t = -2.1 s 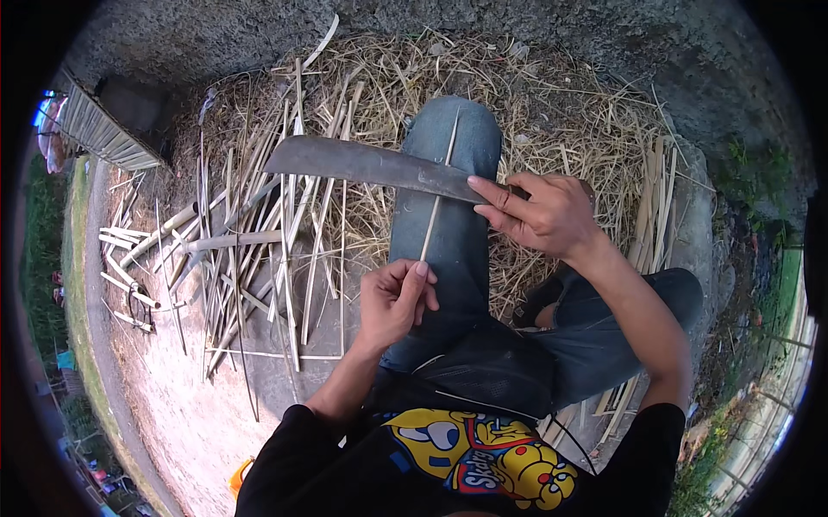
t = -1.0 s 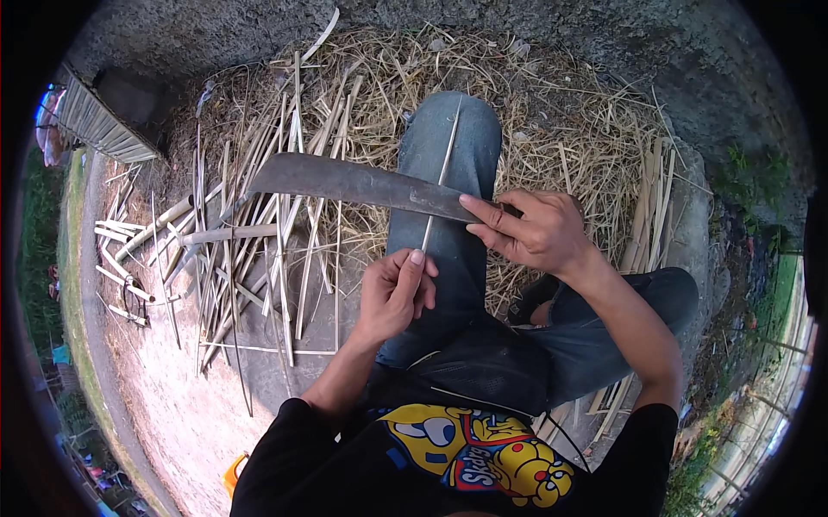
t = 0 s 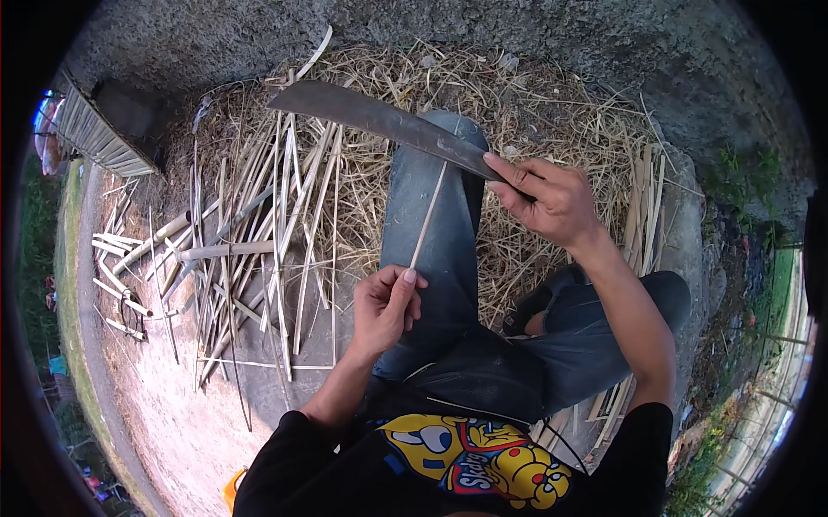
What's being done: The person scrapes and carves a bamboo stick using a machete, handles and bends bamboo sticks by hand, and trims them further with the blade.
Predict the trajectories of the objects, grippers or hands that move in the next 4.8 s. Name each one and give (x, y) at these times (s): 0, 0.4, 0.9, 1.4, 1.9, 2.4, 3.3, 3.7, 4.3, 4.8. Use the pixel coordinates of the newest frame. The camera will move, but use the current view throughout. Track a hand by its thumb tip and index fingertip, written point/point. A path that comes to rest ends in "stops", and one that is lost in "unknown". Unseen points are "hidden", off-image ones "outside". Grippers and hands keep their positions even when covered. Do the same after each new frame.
machete with wooden handle: (420, 133) (399, 192) (397, 235) (396, 208) (412, 187) (489, 75) (571, 227) (564, 224) stops
thin pointed bamboo stick: (436, 194) (440, 187) (439, 192) (439, 194) (434, 193) (430, 195) (633, 18) (656, 21) (664, 34) (654, 35)
left hand: (407, 264)/(421, 283) (410, 265)/(426, 272) (413, 273)/(427, 277) (413, 275)/(426, 277) (413, 274)/(425, 278) (406, 279)/(416, 283) (566, 184)/(560, 152) (578, 200)/(576, 163) (574, 210)/(571, 163) (566, 209)/(557, 158)
right hand: (492, 187)/(486, 156) (471, 226)/(461, 199) (464, 257)/(449, 231) (463, 252)/(448, 225) (469, 228)/(458, 195) (520, 132)/(520, 107) (583, 224)/(581, 216) (575, 219)/(572, 212) stops

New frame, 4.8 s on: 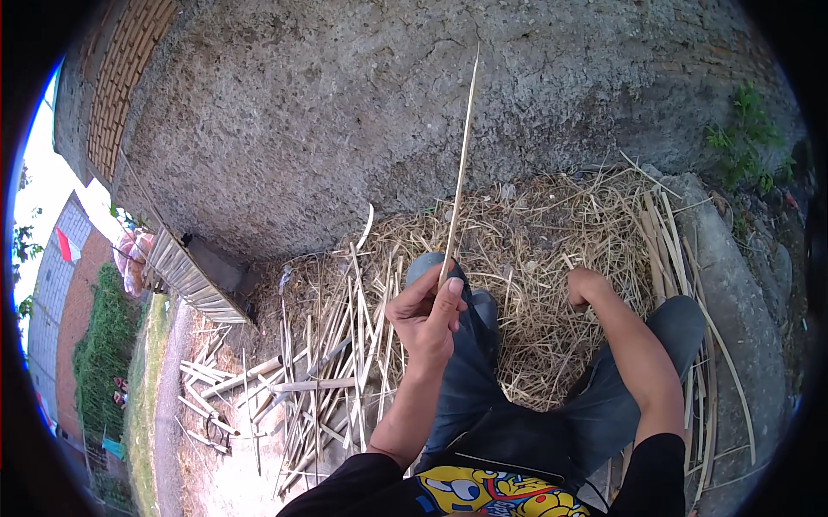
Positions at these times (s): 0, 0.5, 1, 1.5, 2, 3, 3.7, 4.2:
machete with wooden handle: (578, 308) (577, 309) (578, 309) (590, 302) (520, 218) (424, 305) (424, 300) (432, 283)
thin pointed bamboo stick: (463, 160) (458, 159) (453, 164) (426, 221) (434, 280) (442, 283) (444, 288) (444, 292)
left hand: (455, 280)/(446, 258) (453, 280)/(443, 259) (447, 277)/(437, 254) (421, 294)/(428, 284) (429, 326)/(426, 320) (431, 334)/(429, 330) (431, 338)/(433, 338) (432, 339)/(434, 339)
right hand: (586, 298)/(582, 293) (585, 299)/(582, 294) (587, 305)/(585, 303) (607, 291)/(606, 292) (542, 264)/(554, 256) (470, 323)/(469, 305) (473, 315)/(472, 297) (477, 304)/(479, 289)

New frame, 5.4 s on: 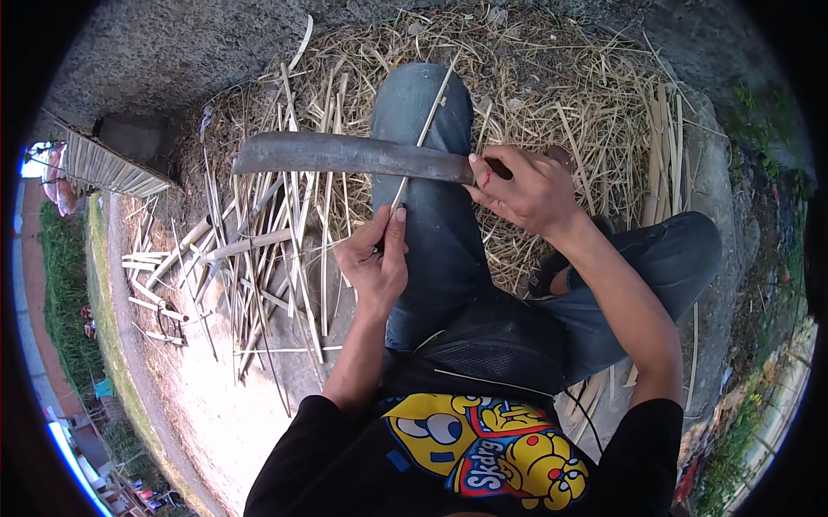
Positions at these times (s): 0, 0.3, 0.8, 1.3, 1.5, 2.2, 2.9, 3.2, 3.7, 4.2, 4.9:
machete with wooden handle: (395, 159) (398, 152) (523, 53) (415, 105) (382, 185) (395, 174) (394, 181) (395, 173) (413, 179) (421, 190) (420, 164)
left hand: (399, 208)/(400, 203) (400, 210)/(400, 207) (396, 225)/(396, 223) (398, 226)/(393, 214) (405, 224)/(396, 210) (410, 222)/(400, 207) (406, 227)/(399, 216) (404, 221)/(397, 212) (399, 206)/(393, 211) (399, 197)/(392, 216) (394, 219)/(387, 239)
right hand: (473, 176)/(480, 157) (481, 168)/(486, 150) (531, 101)/(547, 88) (487, 158)/(500, 130) (465, 208)/(468, 183) (486, 186)/(482, 165) (480, 198)/(474, 171) (481, 182)/(481, 168) (464, 208)/(481, 173) (447, 217)/(482, 193) (453, 195)/(489, 171)

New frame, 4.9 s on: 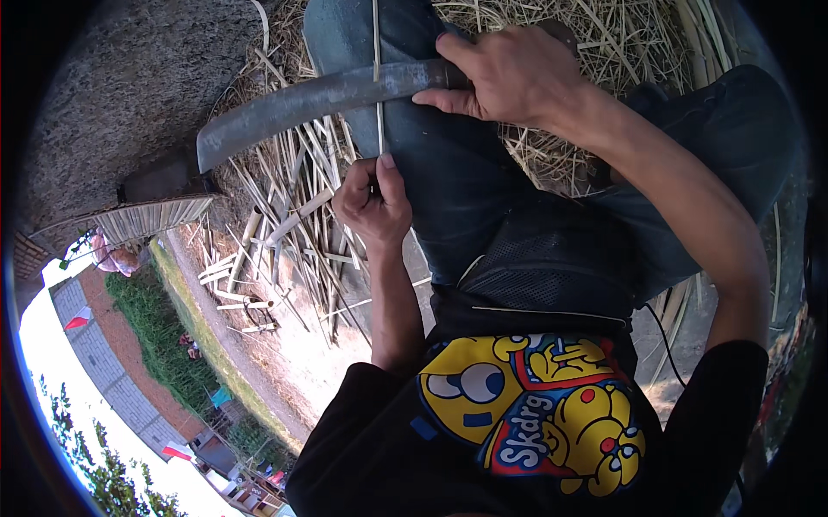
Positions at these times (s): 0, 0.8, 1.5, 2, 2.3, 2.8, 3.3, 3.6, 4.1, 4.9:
machete with wooden handle: (378, 84) (376, 114) (382, 12) (381, 66) (383, 121) (375, 43) (374, 100) (382, 145) (381, 129) (378, 92)
thin pointed bamboo stick: (378, 62) (386, 64) (385, 77) (387, 66) (387, 67) (392, 72) (362, 67) (366, 73) (387, 95) (386, 100)
left hand: (383, 150)/(386, 174) (395, 150)/(393, 171) (399, 156)/(396, 182) (402, 154)/(398, 181) (404, 158)/(399, 184) (401, 157)/(399, 183) (378, 154)/(400, 182) (381, 156)/(399, 189) (404, 180)/(407, 211) (407, 180)/(403, 207)
right hand: (426, 101)/(468, 58) (434, 139)/(478, 95) (445, 60)/(484, 27) (446, 96)/(477, 47) (441, 126)/(478, 75) (454, 71)/(491, 36) (437, 127)/(470, 79) (439, 149)/(475, 100) (443, 134)/(481, 86) (433, 107)/(475, 59)

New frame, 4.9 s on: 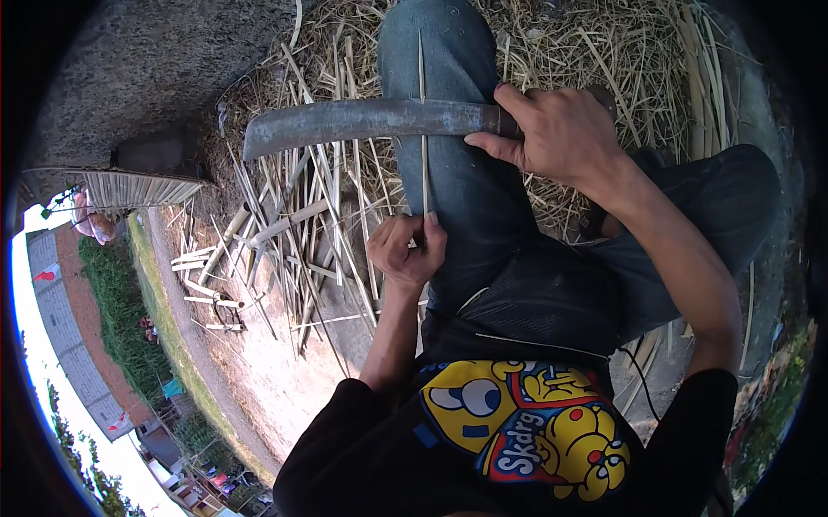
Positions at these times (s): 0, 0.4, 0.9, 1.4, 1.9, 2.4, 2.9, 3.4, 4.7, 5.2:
machete with wooden handle: (424, 118) (424, 84) (427, 88) (451, 22) (416, 154) (424, 165) (430, 161) outside hidden hidden
thin pointed bamboo stick: (423, 127) (427, 128) (428, 133) (430, 132) (423, 122) (425, 122) (427, 122) (416, 101) (620, 57) (623, 63)
left hand: (428, 207)/(420, 231) (430, 211)/(424, 235) (432, 213)/(425, 239) (433, 215)/(427, 238) (428, 207)/(421, 233) (426, 206)/(423, 233) (429, 209)/(423, 233) (418, 197)/(429, 228) (588, 145)/(585, 154) (569, 155)/(571, 164)
right hand: (475, 144)/(516, 108) (479, 126)/(516, 93) (480, 130)/(520, 96) (500, 76)/(540, 62) (472, 175)/(509, 140) (471, 179)/(510, 137) (483, 175)/(513, 127) (580, 12)/(582, 50) (636, 26)/(656, 24) (639, 19)/(662, 15)

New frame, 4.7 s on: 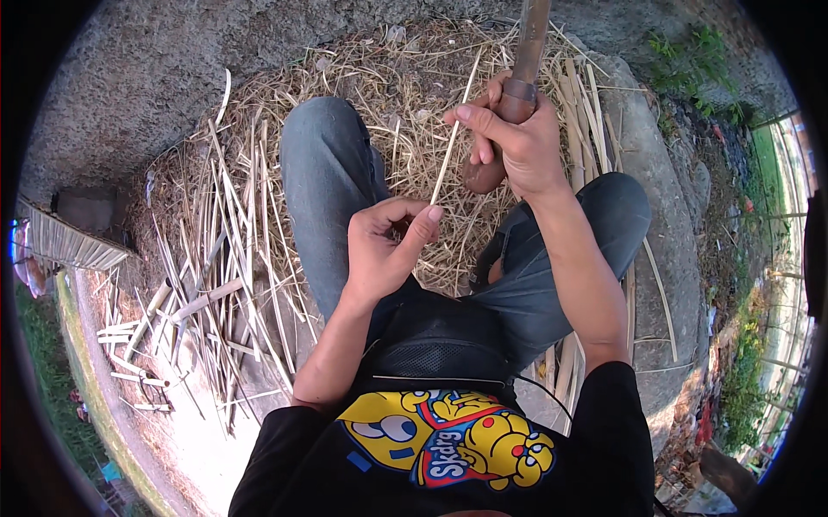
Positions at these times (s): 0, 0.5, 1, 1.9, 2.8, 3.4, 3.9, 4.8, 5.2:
machete with wooden handle: (529, 52) (538, 48) (507, 47) (549, 44) (543, 27) (594, 31) (556, 29) (464, 94) (473, 75)
thin pointed bamboo stick: (454, 133) (458, 137) (448, 115) (460, 135) (472, 109) (440, 143) (364, 155) (393, 40) outside
left hand: (436, 207)/(437, 216) (421, 218)/(427, 225) (446, 150)/(448, 162) (418, 209)/(420, 212) (440, 166)/(439, 171) (411, 191)/(412, 198) (361, 156)/(382, 158) (393, 31)/(400, 26) outside
right hand: (461, 106)/(484, 97) (468, 98)/(493, 87) (443, 122)/(472, 112) (473, 91)/(504, 82) (464, 99)/(496, 89) (513, 72)/(539, 77) (490, 77)/(506, 85) (440, 124)/(442, 132) (458, 119)/(492, 103)

